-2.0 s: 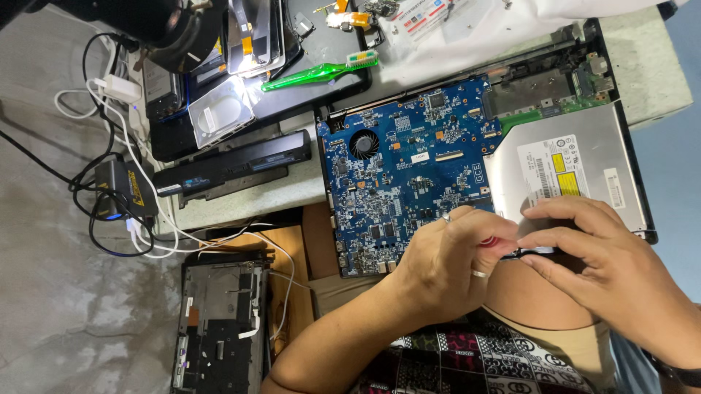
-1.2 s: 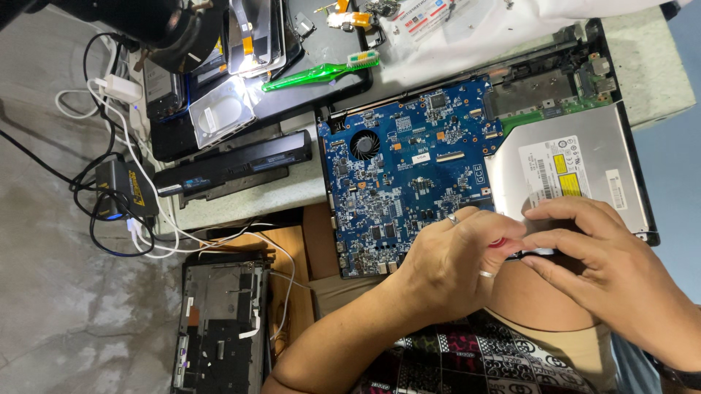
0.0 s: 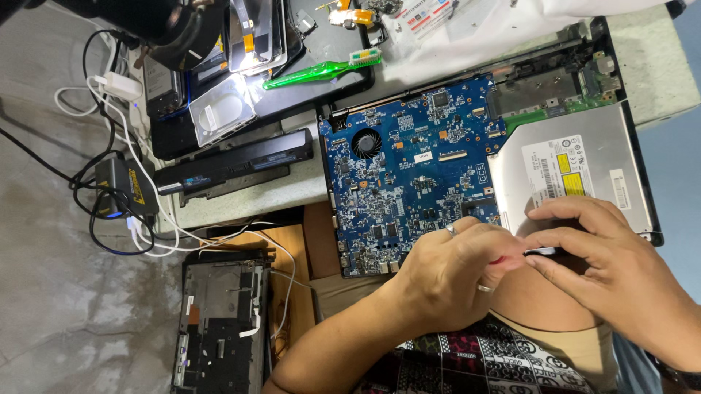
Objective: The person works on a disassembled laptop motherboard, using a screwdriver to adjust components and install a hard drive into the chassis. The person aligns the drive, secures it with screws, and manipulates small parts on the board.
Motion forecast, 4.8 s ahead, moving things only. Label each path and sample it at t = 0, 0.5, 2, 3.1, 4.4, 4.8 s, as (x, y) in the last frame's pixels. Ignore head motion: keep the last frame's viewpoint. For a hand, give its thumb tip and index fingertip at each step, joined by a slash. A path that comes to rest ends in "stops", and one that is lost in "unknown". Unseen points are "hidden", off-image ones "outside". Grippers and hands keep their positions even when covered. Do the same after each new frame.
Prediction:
red-capped precision screwdriver: (504, 260) (511, 270) (509, 307) (494, 299) (493, 297) (499, 314)
left hand: (515, 262)/(511, 243) (518, 269)/(515, 254) (522, 330)/(533, 342) (512, 311)/(509, 330) (506, 309)/(506, 322) (501, 346)/(497, 361)

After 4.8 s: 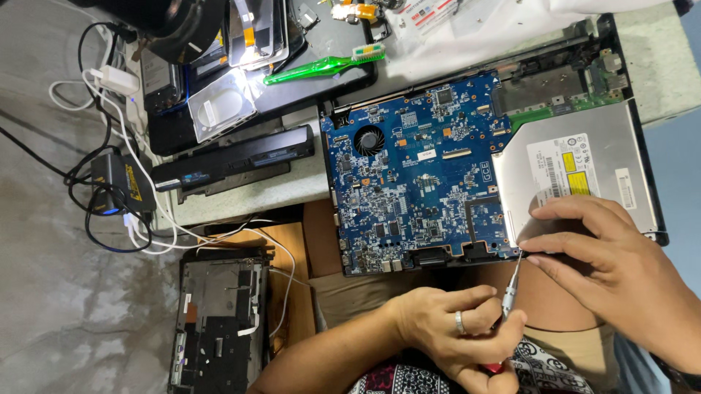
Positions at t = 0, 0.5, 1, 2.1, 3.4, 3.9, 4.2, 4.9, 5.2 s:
red-capped precision screwdriver: (505, 312) (492, 312) (498, 303) (426, 231) (333, 186) (333, 196) (335, 204) (395, 200) (482, 198)
silver optical drive with yellow label: (573, 174) (573, 174) (573, 174) (573, 176) (402, 131) (402, 140) (400, 142) (486, 167) (581, 194)
left hand: (506, 344)/(503, 359) (486, 360)/(487, 365) (504, 346)/(500, 348) (480, 239)/(506, 210) (349, 169)/(361, 166) (347, 173)/(361, 168) (346, 175)/(359, 170) (426, 202)/(431, 188) (526, 215)/(518, 202)
right hand: (543, 266)/(531, 243) (543, 264)/(535, 243) (546, 263)/(538, 240) (643, 169)/(655, 154) (539, 251)/(524, 247) (554, 254)/(517, 261) (554, 253)/(520, 255) (618, 168)/(595, 153) (649, 189)/(646, 196)

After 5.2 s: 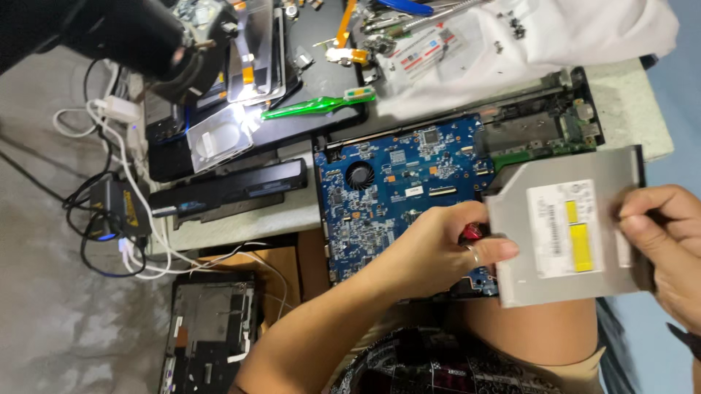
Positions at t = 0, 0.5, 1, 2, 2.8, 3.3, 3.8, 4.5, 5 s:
red-capped precision screwdriver: (471, 233) (358, 289) (316, 296) (319, 243) (420, 271) (448, 264) (445, 250) (426, 233) (431, 268)
silver optical drive with yellow label: (567, 229) (580, 209) (584, 209) (565, 215) (547, 213) (551, 218) (552, 214) stops
left hand: (513, 252)/(506, 237) (381, 259)/(380, 242) (342, 263)/(339, 250) (332, 226)/(322, 209) (471, 272)/(479, 225) (488, 262)/(489, 236) (487, 255)/(490, 231) (439, 235)/(436, 207) (466, 267)/(479, 232)
right hand: (634, 223)/(631, 229) (640, 203)/(632, 207) (634, 204)/(625, 204) (615, 204)/(619, 214) (590, 201)/(600, 209) (562, 210)/(551, 195) (539, 203)/(541, 197) (531, 204)/(528, 197) (522, 207)/(523, 201)

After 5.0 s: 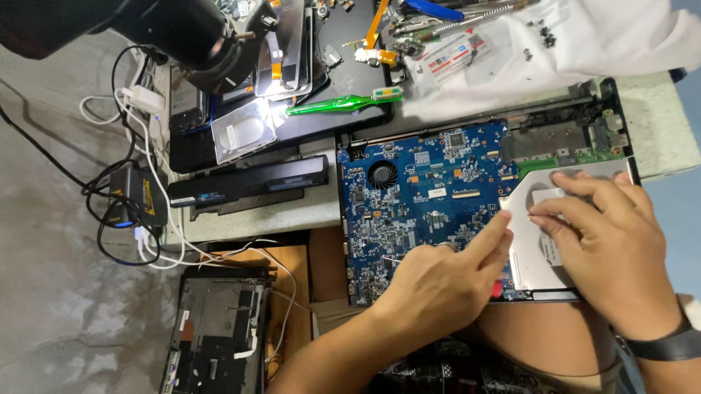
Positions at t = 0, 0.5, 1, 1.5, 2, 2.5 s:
red-capped precision screwdriver: (449, 276) (475, 266) (466, 263) (428, 264) (418, 276) (416, 276)
tiny screw: (530, 214) (526, 210) (519, 214) (496, 233) hidden hidden
left hand: (485, 276)/(499, 242) (478, 258)/(498, 236) (462, 263)/(492, 241) (464, 263)/(486, 240) (450, 270)/(465, 238) (450, 272)/(465, 238)
right hand: (541, 220)/(542, 215) (541, 221)/(541, 212) (532, 221)/(534, 214) (510, 239)/(509, 230) (518, 249)/(507, 226) (516, 251)/(508, 221)

